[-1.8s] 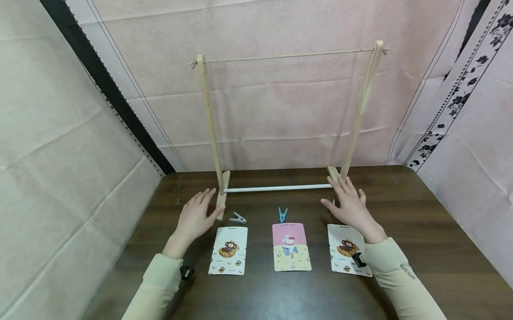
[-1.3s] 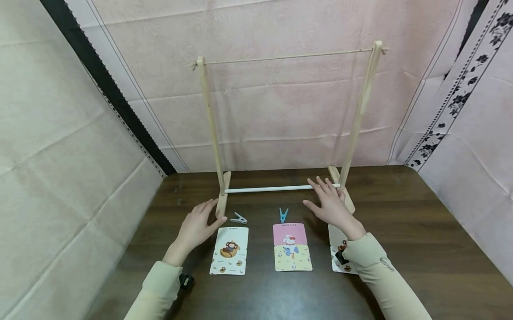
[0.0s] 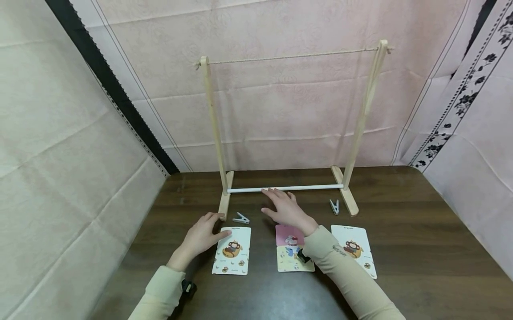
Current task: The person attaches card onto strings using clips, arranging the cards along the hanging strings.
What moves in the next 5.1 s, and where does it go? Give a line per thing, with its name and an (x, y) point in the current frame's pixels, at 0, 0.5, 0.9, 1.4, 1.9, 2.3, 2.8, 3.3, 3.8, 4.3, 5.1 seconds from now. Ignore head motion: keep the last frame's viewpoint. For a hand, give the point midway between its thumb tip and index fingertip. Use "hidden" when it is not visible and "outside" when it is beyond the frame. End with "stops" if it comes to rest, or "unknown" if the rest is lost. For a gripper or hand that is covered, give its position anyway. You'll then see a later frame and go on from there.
white monkey card: (232, 251) (232, 251) (231, 253) (230, 257) (230, 257) (230, 257) (229, 258) (229, 259) (230, 260) (229, 257) (236, 237)
gray-blue clothespin: (241, 219) (241, 219) (241, 219) (241, 219) (241, 219) (240, 219) (238, 218) (236, 219) (236, 221) (236, 218) (251, 196)
left hand: (225, 224) (226, 229) (226, 232) (225, 238) (225, 241) (224, 243) (223, 244) (222, 244) (223, 244) (224, 241) (230, 220)
right hand: (260, 200) (254, 202) (251, 205) (249, 209) (241, 210) (238, 214) (235, 217) (232, 221) (233, 222) (232, 219) (245, 199)

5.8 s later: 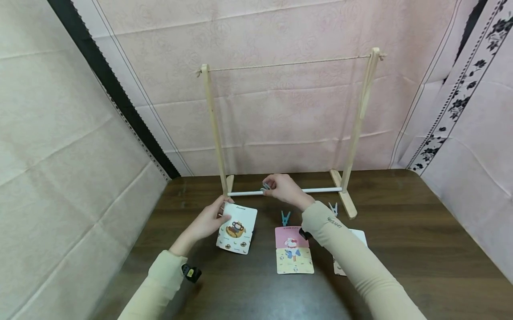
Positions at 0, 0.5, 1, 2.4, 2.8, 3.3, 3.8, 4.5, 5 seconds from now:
white monkey card: (237, 228) (236, 220) (239, 207) (245, 167) (246, 157) (261, 136) (278, 122) (285, 110) (285, 107)
gray-blue clothespin: (265, 187) (277, 182) (288, 177) (302, 159) (301, 158) (304, 157) (308, 158) (313, 158) (315, 158)
left hand: (230, 210) (232, 201) (234, 188) (236, 149) (237, 139) (248, 120) (263, 105) (271, 93) (271, 91)
right hand: (261, 189) (273, 183) (283, 177) (298, 159) (297, 156) (299, 157) (304, 156) (309, 157) (312, 158)

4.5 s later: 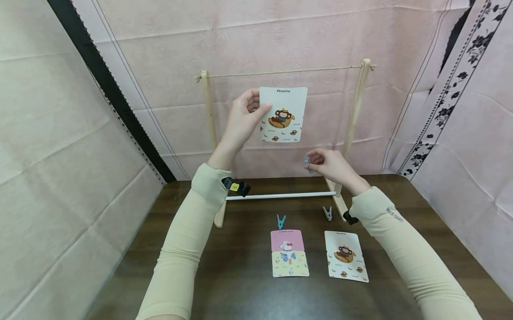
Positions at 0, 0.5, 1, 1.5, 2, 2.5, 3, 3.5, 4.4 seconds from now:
white monkey card: (282, 115) (282, 112) (282, 107) (282, 102) stops
gray-blue clothespin: (308, 162) (310, 162) (311, 164) (313, 163) (315, 164) (318, 160) (318, 140) (320, 107) (336, 37)
left hand: (269, 98) (269, 97) (269, 93) (268, 88) (269, 87) stops
right hand: (304, 161) (307, 162) (307, 163) (309, 163) (312, 163) (315, 158) (314, 138) (316, 104) (330, 31)

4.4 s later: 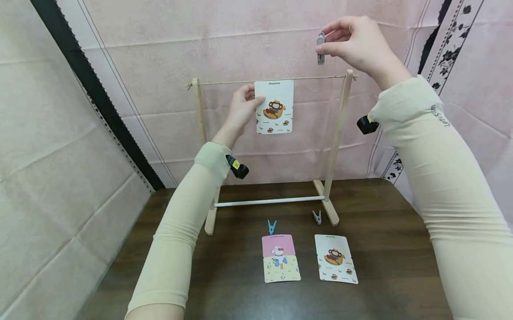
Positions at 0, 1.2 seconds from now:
gray-blue clothespin: (321, 48) (301, 21)
right hand: (315, 43) (299, 14)

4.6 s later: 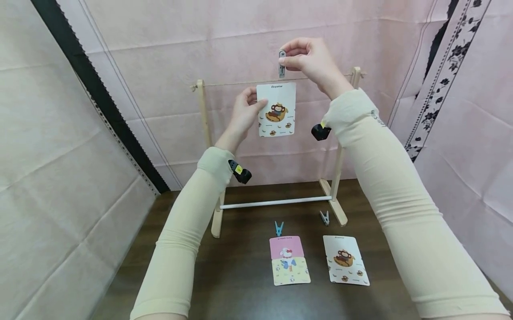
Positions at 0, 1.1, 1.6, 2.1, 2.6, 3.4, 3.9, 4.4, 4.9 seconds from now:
gray-blue clothespin: (282, 64) (280, 71) (280, 75) (281, 78) stops
right hand: (279, 56) (277, 64) (277, 68) (278, 71) (277, 73) (277, 72) (278, 73) (281, 69) (292, 71)

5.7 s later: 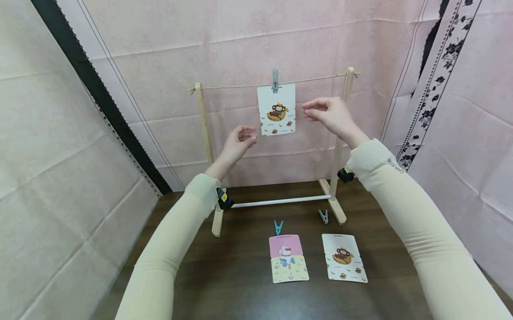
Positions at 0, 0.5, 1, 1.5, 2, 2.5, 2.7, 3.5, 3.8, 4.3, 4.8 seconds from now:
left hand: (253, 133) (244, 145) (239, 164) (235, 169) (234, 179) (240, 187) (243, 192) (250, 205) (253, 210) (259, 215) (261, 219)
right hand: (303, 109) (309, 129) (309, 151) (311, 159) (311, 166) (312, 171) (310, 173) (312, 183) (312, 189) (315, 196) (320, 195)

